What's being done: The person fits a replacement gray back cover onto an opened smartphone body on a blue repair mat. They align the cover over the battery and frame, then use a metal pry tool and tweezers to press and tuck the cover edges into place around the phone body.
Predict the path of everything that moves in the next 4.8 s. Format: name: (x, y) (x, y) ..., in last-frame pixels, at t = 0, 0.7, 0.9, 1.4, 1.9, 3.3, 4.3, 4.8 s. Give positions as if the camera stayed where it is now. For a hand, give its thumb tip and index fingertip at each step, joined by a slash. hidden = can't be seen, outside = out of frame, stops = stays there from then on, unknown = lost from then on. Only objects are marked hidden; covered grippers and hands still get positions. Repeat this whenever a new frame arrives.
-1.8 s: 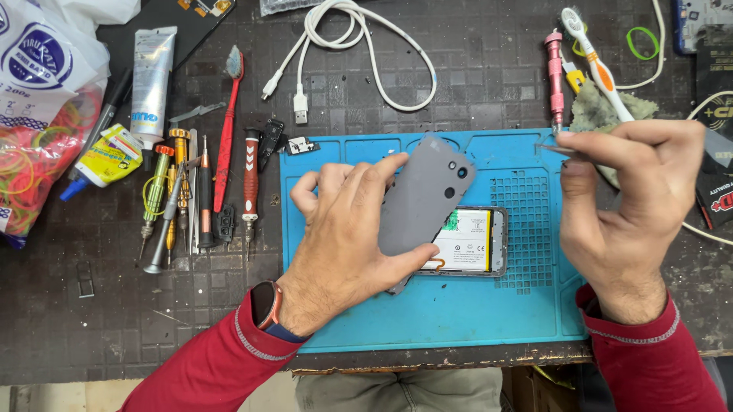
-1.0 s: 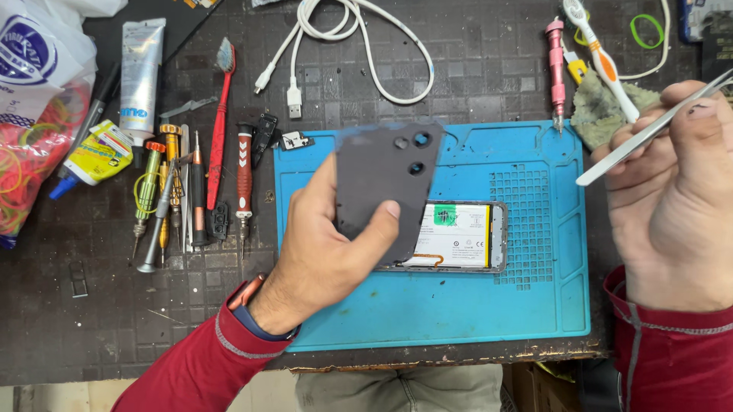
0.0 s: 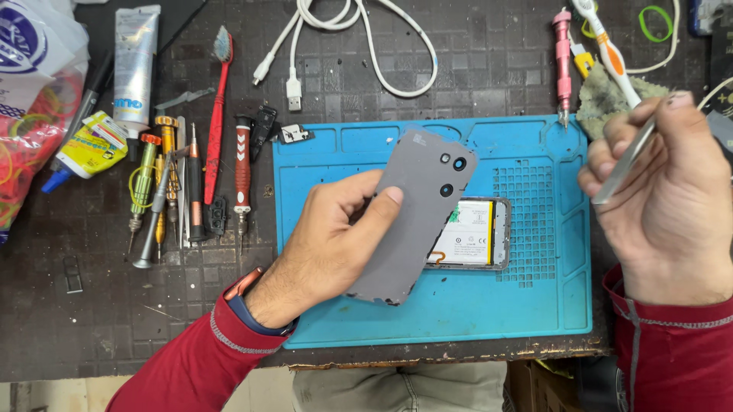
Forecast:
gray phone back cover: (411, 214) (402, 204) (398, 198) (430, 232) (440, 227) (445, 228) (456, 236) (464, 227)
metal tweezers: (636, 147) (552, 126) (565, 130) (561, 108) (585, 139) (542, 208) (544, 211) (558, 201)
left hand: (395, 195)/(408, 201) (372, 193)/(406, 174) (367, 192)/(402, 166) (372, 187)/(407, 163) (403, 217)/(409, 153) (403, 226)/(384, 236) (377, 195)/(377, 198) (357, 167)/(357, 168)
right hand: (675, 105)/(645, 141) (598, 120)/(573, 123) (611, 110)/(568, 125) (606, 112)/(546, 110) (536, 184)/(520, 173) (487, 217)/(498, 229) (491, 220)/(483, 219) (506, 212)/(502, 222)

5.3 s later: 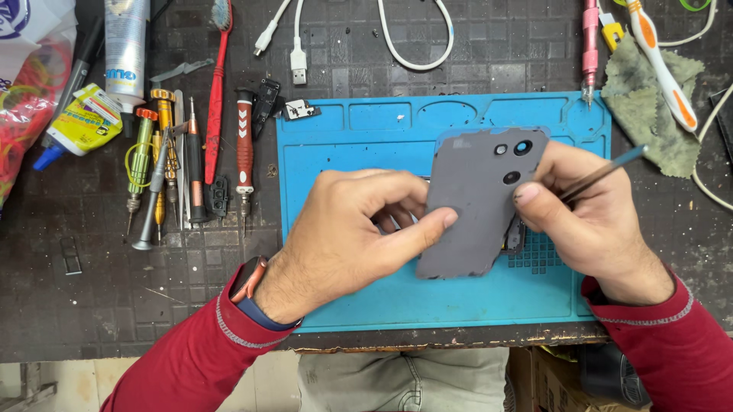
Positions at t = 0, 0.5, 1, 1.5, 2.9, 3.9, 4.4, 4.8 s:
gray phone back cover: (478, 206) (475, 214) (475, 228) (465, 224) (462, 201) (459, 220) stops
metal tweezers: (591, 181) (613, 165) (570, 180) (599, 152) (540, 176) (515, 228) (519, 227) (533, 161)
left hand: (449, 219)/(433, 207) (450, 232)/(443, 217) (455, 246)/(440, 228) (444, 236)/(426, 225) (445, 212)/(430, 190) (453, 236)/(450, 224) (436, 242)/(435, 236) (407, 180)/(386, 194)
right hand: (524, 188)/(522, 197) (532, 171)/(535, 176) (530, 176)/(532, 180) (550, 165)/(550, 176) (507, 185)/(514, 182) (473, 222)/(492, 203) (482, 210)/(499, 199) (499, 168)/(525, 128)

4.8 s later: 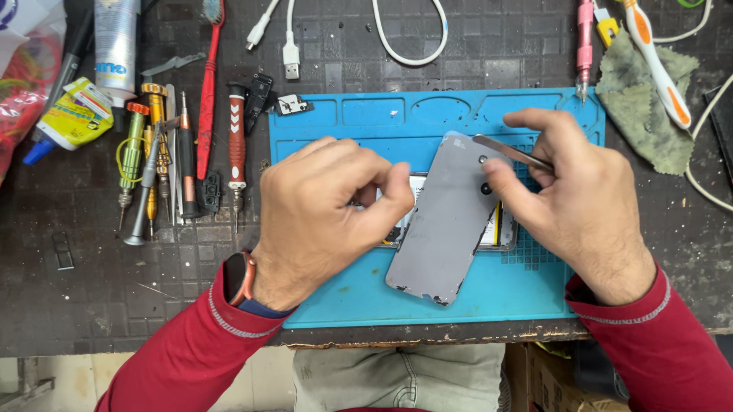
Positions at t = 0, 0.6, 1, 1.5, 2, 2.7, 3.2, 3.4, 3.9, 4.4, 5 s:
gray phone back cover: (449, 219) (451, 219) (448, 219) (426, 189) (408, 165) (423, 176) (442, 196) (448, 202) (440, 190) stops
metal tweezers: (525, 158) (516, 145) (509, 155) (562, 146) (522, 187) (516, 191) (525, 198) (515, 206) (514, 191) (527, 182) (518, 185)
left hand: (397, 177)/(376, 191) (426, 210)/(410, 165) (436, 233)/(426, 163) (417, 180)/(400, 170) (398, 167)/(372, 144) (418, 194)/(392, 140) (451, 249)/(424, 180) (447, 239)/(430, 189) (440, 221)/(414, 175) (439, 219)/(413, 176) (438, 219)/(422, 154)
right hand: (491, 165)/(517, 125) (483, 175)/(519, 136) (476, 202)/(506, 150) (521, 162)/(522, 148) (498, 190)/(485, 190) (480, 202)/(486, 184) (494, 206)/(499, 192) (489, 217)/(499, 206) (492, 208)/(500, 206) (491, 198)/(493, 187) (485, 199)/(488, 195)

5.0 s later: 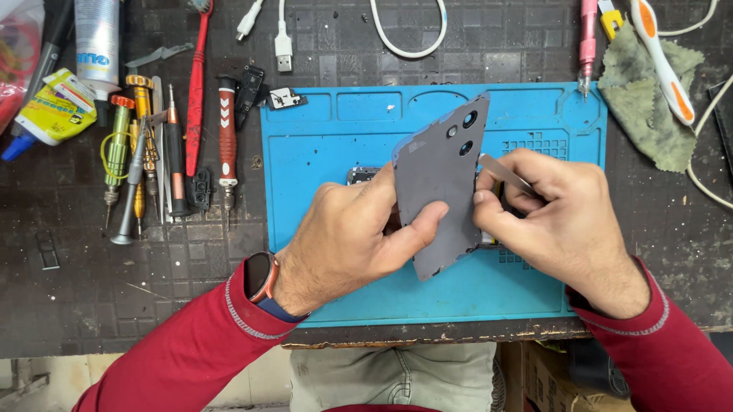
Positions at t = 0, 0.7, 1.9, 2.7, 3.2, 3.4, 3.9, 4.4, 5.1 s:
gray phone back cover: (440, 188) (431, 181) (432, 183) (435, 186) (432, 186) (430, 184) (437, 191) (441, 189) (421, 162)
metal tweezers: (518, 183) (510, 177) (498, 180) (498, 186) (480, 196) (477, 194) (555, 140) (627, 92) (604, 134)
left hand: (435, 218)/(419, 151) (437, 211)/(413, 163) (434, 208)/(410, 164) (438, 211)/(413, 165) (438, 209)/(408, 171) (436, 210)/(410, 164) (434, 210)/(414, 154) (441, 205)/(412, 146) (421, 179)/(386, 124)
right hand: (483, 197)/(487, 192) (488, 187)/(482, 189) (479, 190)/(485, 185) (483, 200)/(486, 191) (475, 201)/(486, 183) (474, 200)/(488, 185) (526, 169)/(523, 169) (604, 142)/(593, 139) (553, 146)/(568, 178)

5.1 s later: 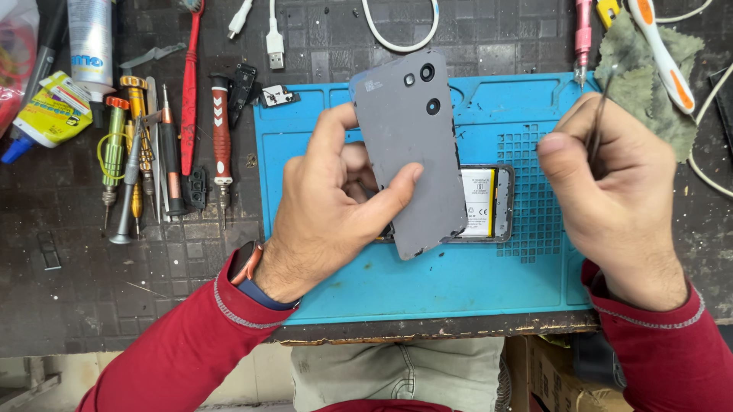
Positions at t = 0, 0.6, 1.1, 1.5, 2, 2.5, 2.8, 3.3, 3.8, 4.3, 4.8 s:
gray phone back cover: (413, 156) (448, 158) (511, 115) (494, 143) (473, 157) (491, 150) (469, 169) (519, 138) (498, 151) (475, 176) (483, 176)
metal tweezers: (598, 124) (518, 182) (584, 165) (548, 202) (521, 205) (526, 201) (521, 204) (584, 180) (534, 218) (509, 242) (515, 238)
left hand: (413, 173)/(377, 119) (407, 175)/(414, 125) (422, 209)/(423, 200) (417, 212)/(406, 208) (406, 217)/(384, 215) (404, 214)/(378, 212) (346, 163)/(321, 173) (382, 157)/(366, 175) (415, 194)/(411, 181) (406, 208)/(383, 210) (407, 206)/(382, 206)
right hand: (546, 136)/(563, 169) (483, 205)/(482, 198) (528, 181)/(534, 170) (502, 205)/(501, 174) (489, 211)/(485, 199) (499, 209)/(498, 216) (499, 215)/(496, 225) (543, 191)/(515, 181) (500, 214)/(497, 205) (475, 231)/(483, 232) (478, 233)/(475, 223)

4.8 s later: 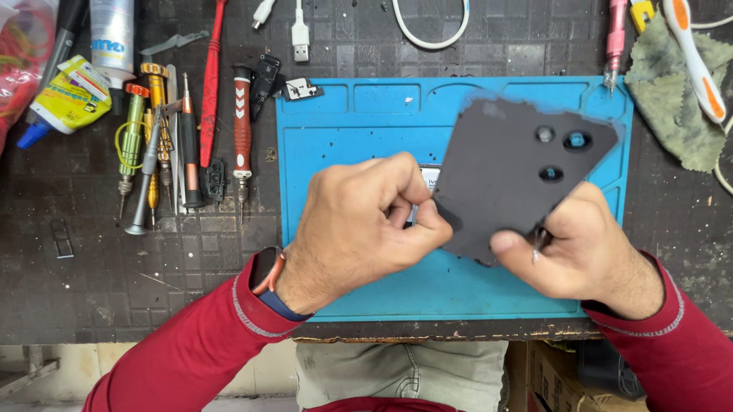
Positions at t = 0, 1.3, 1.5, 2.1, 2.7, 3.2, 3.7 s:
gray phone back cover: (510, 180) (532, 161) (539, 158) (570, 140) (626, 114) (625, 117) (616, 118)
metal tweezers: (538, 244) (587, 240) (589, 232) (620, 215) (689, 202) (688, 207) (675, 209)
left hand: (431, 207)/(407, 206) (439, 230)/(423, 224) (433, 242)/(417, 238) (413, 302)/(402, 288) (412, 281)/(375, 270) (407, 182)/(362, 210) (414, 187)/(396, 167)
right hand: (499, 237)/(497, 227) (522, 205)/(526, 221) (528, 200)/(532, 219) (566, 178)/(562, 201) (617, 171)/(590, 181) (612, 172)/(588, 185) (597, 177)/(579, 185)

